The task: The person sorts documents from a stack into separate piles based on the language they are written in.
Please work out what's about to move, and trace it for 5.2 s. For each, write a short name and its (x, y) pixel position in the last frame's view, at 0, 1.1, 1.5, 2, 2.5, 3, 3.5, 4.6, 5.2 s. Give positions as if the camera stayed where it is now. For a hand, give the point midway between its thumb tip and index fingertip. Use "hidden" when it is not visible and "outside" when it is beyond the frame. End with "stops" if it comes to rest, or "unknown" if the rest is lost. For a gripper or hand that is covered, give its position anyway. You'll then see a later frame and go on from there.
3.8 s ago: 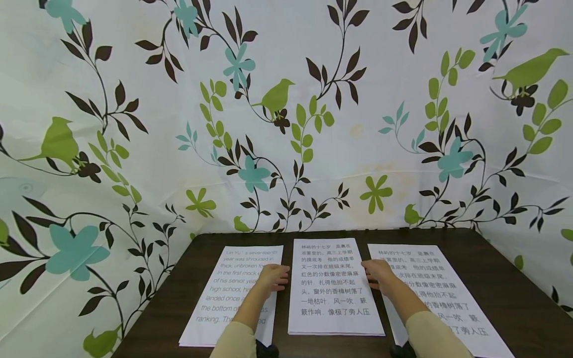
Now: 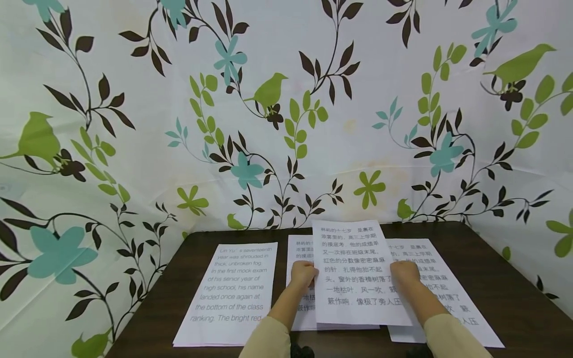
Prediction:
white sheet with Chinese text: (355, 271) (401, 274) (413, 275) (419, 279) (420, 283) (418, 284) (417, 287) stops
left hand: (316, 273) (356, 272) (370, 277) (377, 282) (380, 288) (377, 290) (376, 291) (378, 293) (362, 278)

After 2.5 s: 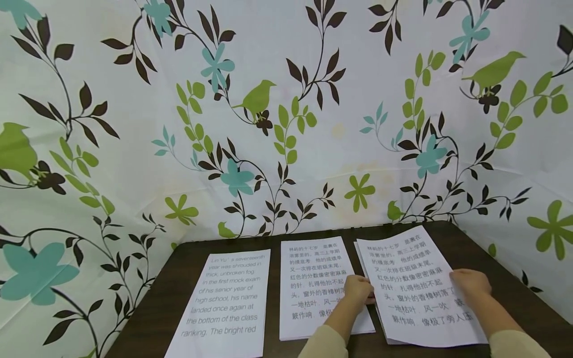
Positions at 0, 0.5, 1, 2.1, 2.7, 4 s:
left hand: (374, 290) (371, 292) (370, 294) (372, 296) (356, 282) (295, 273)
right hand: (460, 279) (456, 281) (457, 284) (455, 278) (433, 263) (371, 265)

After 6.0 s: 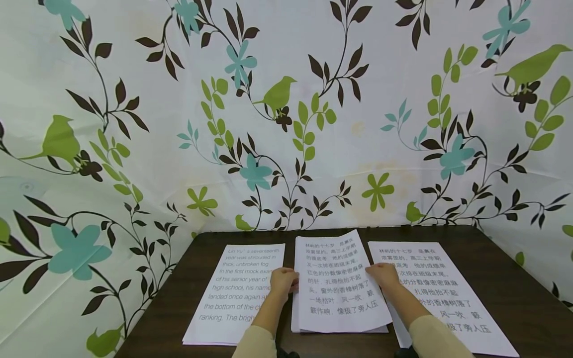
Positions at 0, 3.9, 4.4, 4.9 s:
white sheet with Chinese text: (337, 279) (256, 279) (250, 284) (248, 287)
left hand: (295, 277) (214, 281) (207, 287) (206, 290)

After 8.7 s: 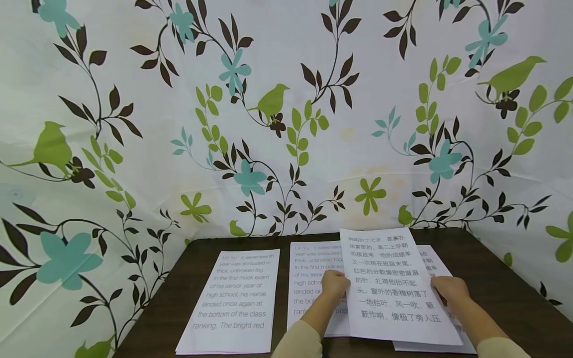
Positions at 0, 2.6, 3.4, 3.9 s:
white sheet with Chinese text: (390, 282) (418, 295) stops
left hand: (346, 283) (305, 271) (285, 286) (287, 282)
right hand: (439, 290) (408, 264) (362, 279) (362, 275)

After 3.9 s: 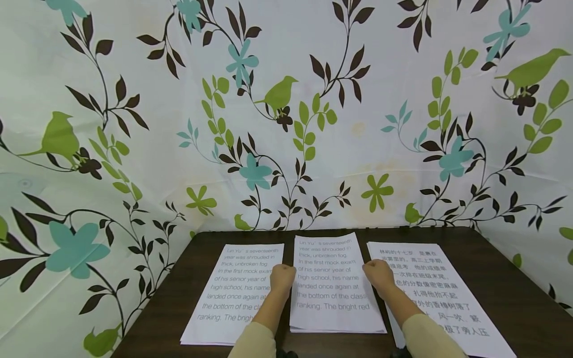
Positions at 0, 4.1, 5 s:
white sheet with English text: (332, 280) (243, 285) (239, 291)
left hand: (291, 278) (197, 290) (193, 292)
right hand: (367, 272) (277, 293) (273, 297)

